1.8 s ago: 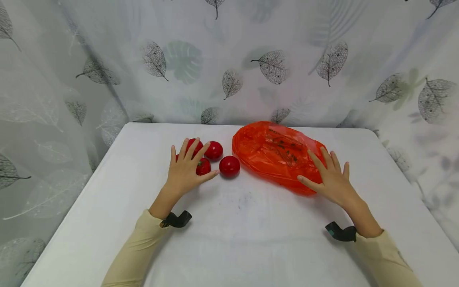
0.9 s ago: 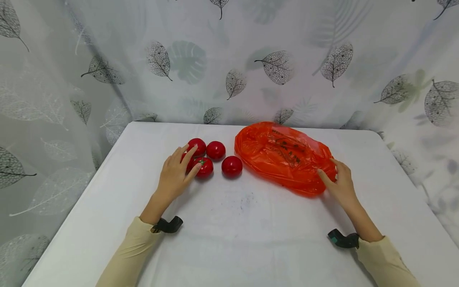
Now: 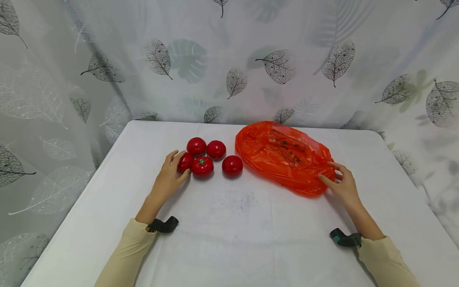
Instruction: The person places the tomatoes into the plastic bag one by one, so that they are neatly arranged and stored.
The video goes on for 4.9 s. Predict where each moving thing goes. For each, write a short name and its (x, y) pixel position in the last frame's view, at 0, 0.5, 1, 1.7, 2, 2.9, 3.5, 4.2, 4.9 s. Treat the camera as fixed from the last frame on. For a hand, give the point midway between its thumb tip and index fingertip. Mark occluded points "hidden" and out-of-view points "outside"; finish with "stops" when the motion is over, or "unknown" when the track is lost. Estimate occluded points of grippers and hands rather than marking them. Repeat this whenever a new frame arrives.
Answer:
red tomato: (184, 163) (184, 162) (183, 162) (181, 160) (179, 156) (178, 174) (177, 173) (178, 163) (185, 154)
left hand: (189, 161) (189, 162) (188, 162) (186, 159) (184, 156) (186, 164) (184, 171) (184, 160) (192, 152)

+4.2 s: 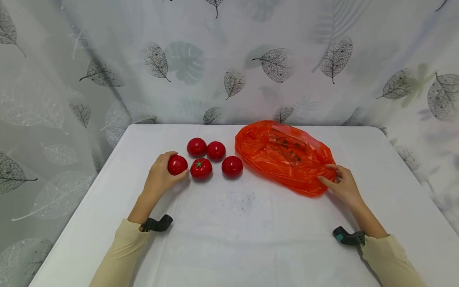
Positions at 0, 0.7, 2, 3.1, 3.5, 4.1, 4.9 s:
red tomato: (177, 165) (183, 156) (215, 140) (237, 133) (246, 130) (257, 128) (266, 129)
left hand: (183, 162) (191, 154) (222, 137) (245, 131) (254, 128) (266, 125) (273, 128)

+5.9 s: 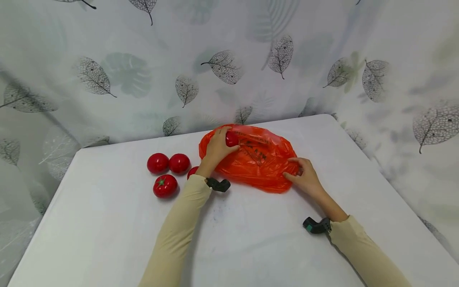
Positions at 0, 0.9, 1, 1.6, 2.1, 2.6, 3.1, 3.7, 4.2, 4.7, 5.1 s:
left hand: (237, 137) (236, 140) (236, 140) (234, 139) (230, 137) (224, 140) (223, 146) (215, 154) (209, 164) (206, 170) (206, 174)

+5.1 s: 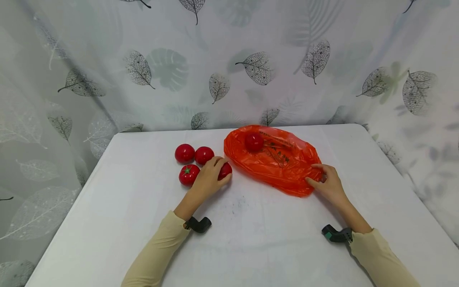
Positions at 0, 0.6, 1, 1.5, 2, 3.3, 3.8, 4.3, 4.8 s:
red tomato: (222, 171) (223, 171) (224, 171) (226, 169) (223, 162) (240, 154) stops
left hand: (231, 169) (231, 171) (233, 171) (234, 169) (232, 161) (249, 153) stops

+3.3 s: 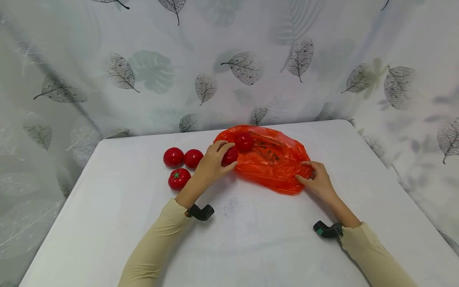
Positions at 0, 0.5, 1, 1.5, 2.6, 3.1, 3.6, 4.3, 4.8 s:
left hand: (237, 154) (241, 155) (242, 155) (241, 155) (239, 154) (236, 154) (233, 156) (222, 162) (207, 168)

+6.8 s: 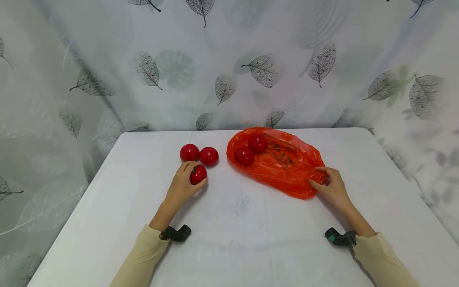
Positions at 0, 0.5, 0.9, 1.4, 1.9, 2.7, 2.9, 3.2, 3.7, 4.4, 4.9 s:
red tomato with green stem: (197, 174) (208, 170) (222, 166) (237, 163) (253, 163) (268, 162) (270, 160) (274, 156) (279, 153) (284, 152) (285, 153)
left hand: (205, 172) (216, 169) (230, 164) (246, 162) (262, 163) (277, 162) (279, 159) (283, 156) (287, 153) (292, 152) (292, 152)

